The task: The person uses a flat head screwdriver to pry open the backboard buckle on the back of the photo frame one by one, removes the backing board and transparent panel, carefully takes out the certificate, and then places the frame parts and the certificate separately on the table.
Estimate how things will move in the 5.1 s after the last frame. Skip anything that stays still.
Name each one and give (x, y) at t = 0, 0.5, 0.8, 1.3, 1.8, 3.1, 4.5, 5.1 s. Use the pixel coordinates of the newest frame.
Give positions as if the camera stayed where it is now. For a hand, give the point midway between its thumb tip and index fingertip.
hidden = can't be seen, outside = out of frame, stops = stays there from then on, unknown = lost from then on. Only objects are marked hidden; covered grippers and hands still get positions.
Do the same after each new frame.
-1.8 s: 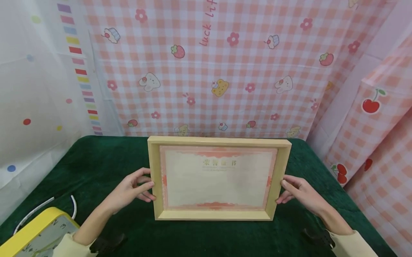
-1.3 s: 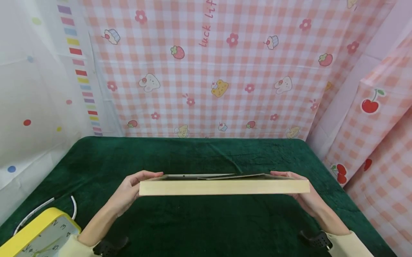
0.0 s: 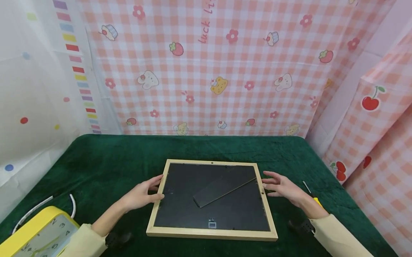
wooden photo frame: (212, 196) (212, 196) (214, 193) (215, 191) (217, 189) (215, 178) stops
yellow-handled screwdriver: (315, 199) hidden hidden hidden hidden hidden (308, 180) (263, 162)
left hand: (166, 182) (163, 213) (158, 199) (161, 179) (175, 169) (182, 164) (180, 174) (181, 175)
right hand: (260, 175) (250, 161) (253, 163) (265, 175) (255, 186) (267, 184) (306, 174) (270, 154)

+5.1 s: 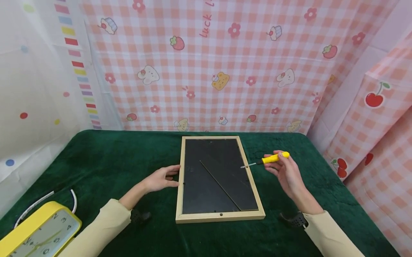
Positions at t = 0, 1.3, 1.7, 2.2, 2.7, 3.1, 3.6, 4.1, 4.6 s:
yellow-handled screwdriver: (266, 160) (206, 175) (206, 176) (205, 176) (205, 176) (203, 174) (199, 173) (190, 170) (186, 170)
right hand: (271, 151) (212, 168) (212, 169) (211, 168) (209, 168) (207, 166) (201, 166) (189, 164) (183, 163)

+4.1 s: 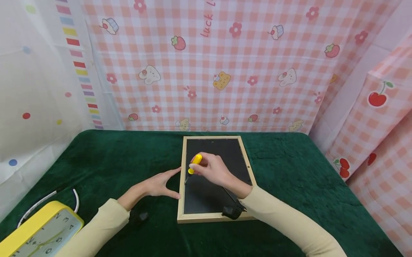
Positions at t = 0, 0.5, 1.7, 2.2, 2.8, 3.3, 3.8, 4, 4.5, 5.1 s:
wooden photo frame: (218, 175) (218, 175) (218, 175) (218, 175) (218, 175) (222, 183) stops
yellow-handled screwdriver: (192, 170) (187, 170) (193, 171) (232, 162) (258, 181) (259, 173) (289, 181) (294, 194) (282, 192) (276, 168)
right hand: (191, 164) (185, 163) (192, 165) (233, 153) (256, 167) (253, 160) (281, 168) (285, 179) (277, 176) (267, 156)

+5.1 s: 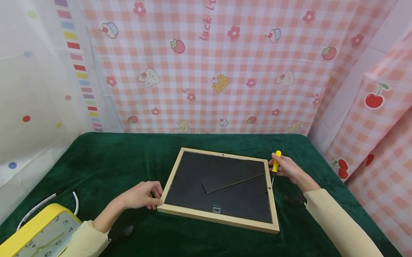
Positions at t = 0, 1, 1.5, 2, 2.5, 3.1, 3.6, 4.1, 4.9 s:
yellow-handled screwdriver: (275, 169) (269, 150) (228, 163) (197, 177) (195, 179) (196, 181) (196, 180) (195, 179) (181, 173)
left hand: (164, 195) (170, 163) (176, 158) stops
right hand: (266, 157) (264, 139) (232, 154) (203, 170) (201, 173) (202, 175) (202, 175) (200, 173) (182, 166)

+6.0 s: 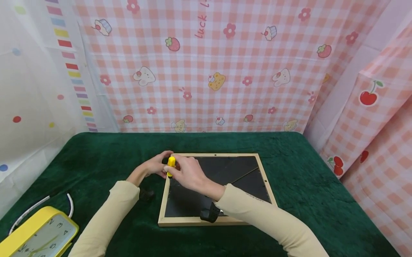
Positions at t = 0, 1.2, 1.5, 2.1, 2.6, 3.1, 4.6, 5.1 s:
wooden photo frame: (218, 186) (218, 186) (218, 185) (211, 182) (208, 182) (218, 189) (229, 195) (229, 195)
yellow-handled screwdriver: (170, 173) (257, 172) (272, 188) (278, 203) (276, 202) (273, 175) (264, 150) (235, 153)
left hand: (174, 159) (175, 157) (175, 158) (167, 157) (164, 159) (163, 193) (188, 163) (190, 155)
right hand: (168, 166) (257, 162) (269, 175) (271, 186) (270, 185) (271, 161) (259, 139) (239, 144)

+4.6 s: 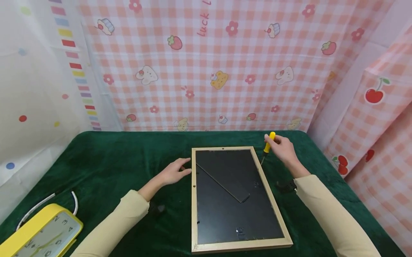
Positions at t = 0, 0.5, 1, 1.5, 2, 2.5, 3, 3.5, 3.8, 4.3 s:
yellow-handled screwdriver: (267, 149) (237, 152) (218, 166) (219, 167) (217, 167) (215, 164) (209, 160) (202, 161) (199, 160) (197, 159)
left hand: (190, 162) (193, 154) stops
right hand: (262, 138) (242, 143) (223, 158) (224, 161) (222, 160) (219, 157) (209, 153) (201, 153) (197, 152) (195, 152)

